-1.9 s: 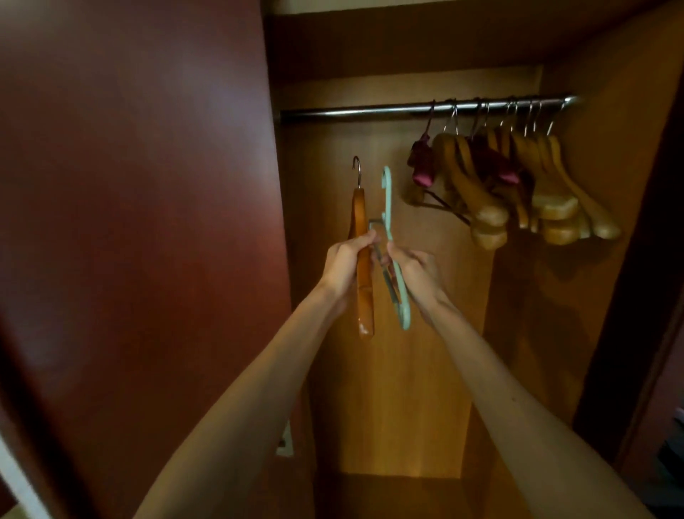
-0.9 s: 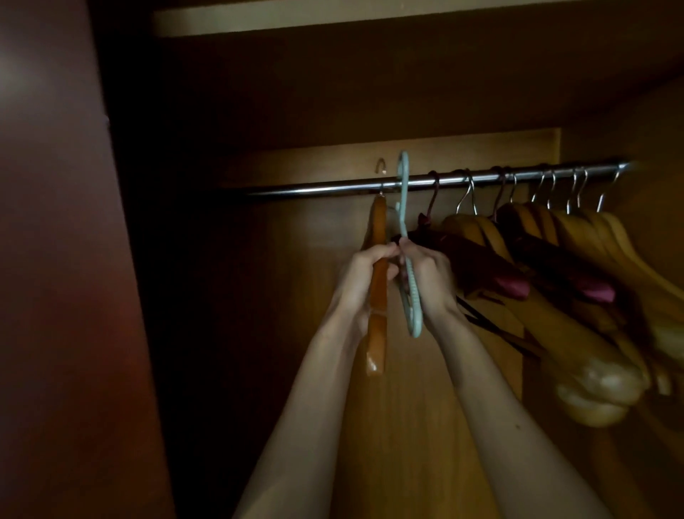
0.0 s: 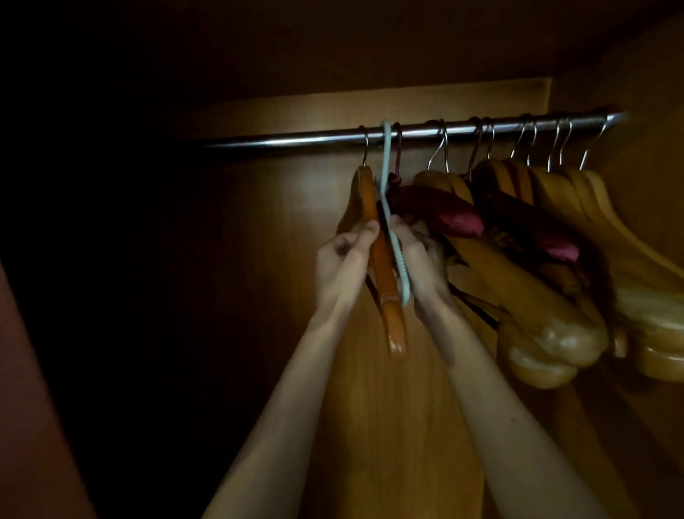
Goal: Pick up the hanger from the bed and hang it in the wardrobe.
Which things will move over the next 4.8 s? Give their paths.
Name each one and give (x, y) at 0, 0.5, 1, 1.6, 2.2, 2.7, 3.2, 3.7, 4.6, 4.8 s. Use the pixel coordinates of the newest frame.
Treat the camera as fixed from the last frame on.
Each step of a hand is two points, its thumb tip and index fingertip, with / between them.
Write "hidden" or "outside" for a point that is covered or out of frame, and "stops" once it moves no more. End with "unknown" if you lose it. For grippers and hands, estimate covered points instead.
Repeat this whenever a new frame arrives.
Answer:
brown wooden hanger: (376, 251) (356, 267) hidden hidden hidden hidden hidden hidden hidden hidden
light blue plastic hanger: (391, 225) (382, 239) hidden hidden hidden hidden hidden hidden hidden hidden
left hand: (372, 224)/(378, 246) (429, 459)/(436, 474) outside unknown
right hand: (395, 218)/(384, 232) (446, 460)/(442, 458) outside unknown

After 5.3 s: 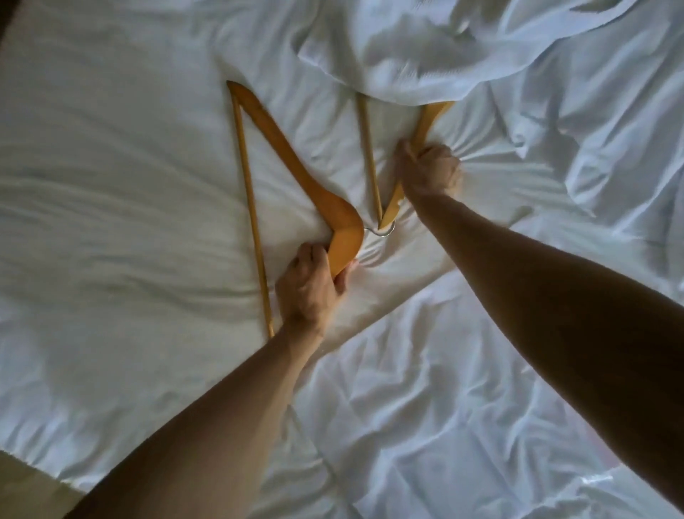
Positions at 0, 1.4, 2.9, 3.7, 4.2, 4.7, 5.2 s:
orange-brown wooden hanger: (321, 225) (299, 400) hidden hidden hidden hidden hidden
light wooden hanger: (406, 139) (503, 472) hidden hidden hidden hidden hidden
left hand: (352, 262)/(318, 263) (327, 423)/(314, 445) unknown
right hand: (407, 141)/(416, 158) (495, 474)/(474, 488) unknown

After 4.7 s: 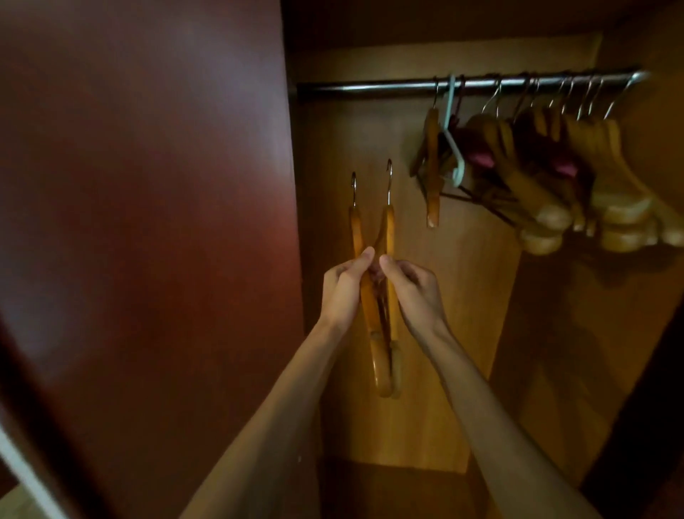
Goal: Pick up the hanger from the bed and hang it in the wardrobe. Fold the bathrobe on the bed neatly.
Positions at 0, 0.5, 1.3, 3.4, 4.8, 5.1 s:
orange-brown wooden hanger: (367, 289) (367, 186) (402, 173) hidden hidden hidden
light wooden hanger: (391, 289) (384, 182) (416, 183) hidden hidden hidden
left hand: (371, 252)/(383, 279) (373, 154)/(380, 177) (411, 141)/(414, 159) outside unknown
right hand: (385, 258)/(372, 270) (384, 160)/(371, 169) (414, 155)/(401, 169) outside unknown

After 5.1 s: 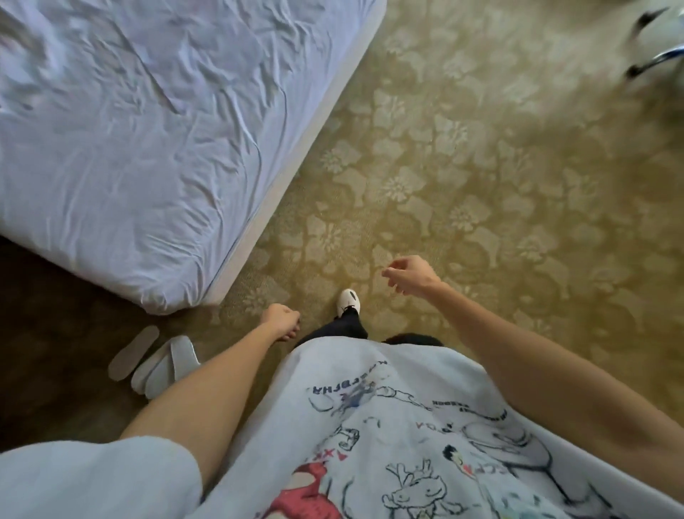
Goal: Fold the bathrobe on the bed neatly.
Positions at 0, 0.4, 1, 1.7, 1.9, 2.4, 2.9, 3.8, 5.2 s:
left hand: (294, 318)/(299, 325) (371, 154)/(374, 162) (347, 19)/(351, 27) outside outside outside outside outside outside
right hand: (385, 270)/(386, 277) (450, 176)/(447, 185) outside outside outside outside outside outside outside

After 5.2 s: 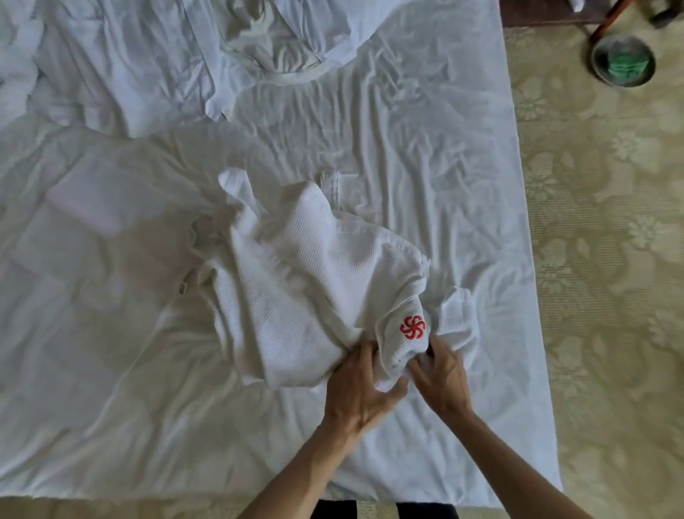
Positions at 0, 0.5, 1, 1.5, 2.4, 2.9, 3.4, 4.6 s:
white bathrobe with red logo: (326, 289) (329, 293) outside (277, 104) (315, 180) (309, 190) (289, 173) (258, 149)
left hand: (407, 375)/(380, 346) (331, 266)/(286, 235) outside (208, 168)/(190, 155) (276, 261)/(284, 254) (180, 312)/(179, 307) (315, 254)/(319, 209) (177, 65)/(193, 42)
right hand: (410, 353)/(421, 356) (378, 298)/(405, 295) outside (364, 109)/(378, 129) (354, 252)/(368, 252) (421, 220)/(435, 244) (307, 239)/(324, 237) (349, 49)/(409, 38)

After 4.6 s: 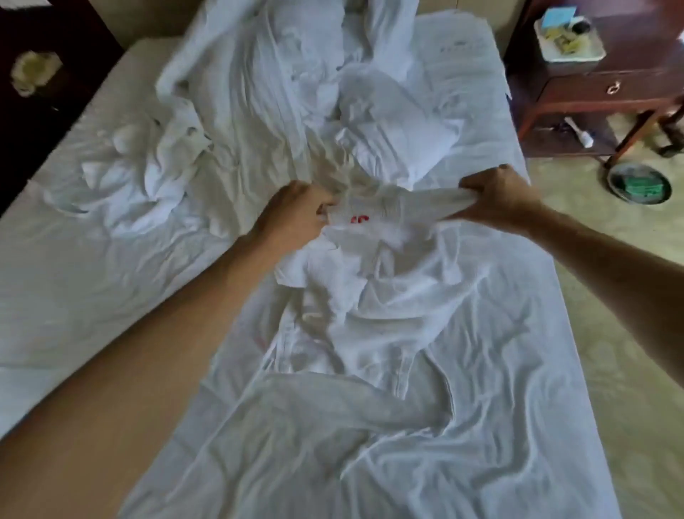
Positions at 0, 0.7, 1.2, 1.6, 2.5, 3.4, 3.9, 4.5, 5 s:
white bathrobe with red logo: (374, 278) (390, 317) (396, 309) (416, 305) (384, 315) (397, 324) (407, 322) (410, 322) (423, 319)
left hand: (324, 223)/(334, 210) (382, 429)/(385, 399) (448, 359)/(456, 344) (456, 284)/(472, 274) (327, 400)/(337, 381) (358, 289)/(377, 292) (338, 308)/(344, 303) (345, 314)/(358, 311) (357, 264)/(340, 258)
right hand: (437, 223)/(474, 215) (483, 423)/(476, 391) (487, 396)/(513, 389) (517, 377)/(514, 374) (441, 409)/(441, 405) (471, 396)/(466, 380) (536, 349)/(534, 342) (502, 347)/(502, 344) (517, 304)/(559, 312)

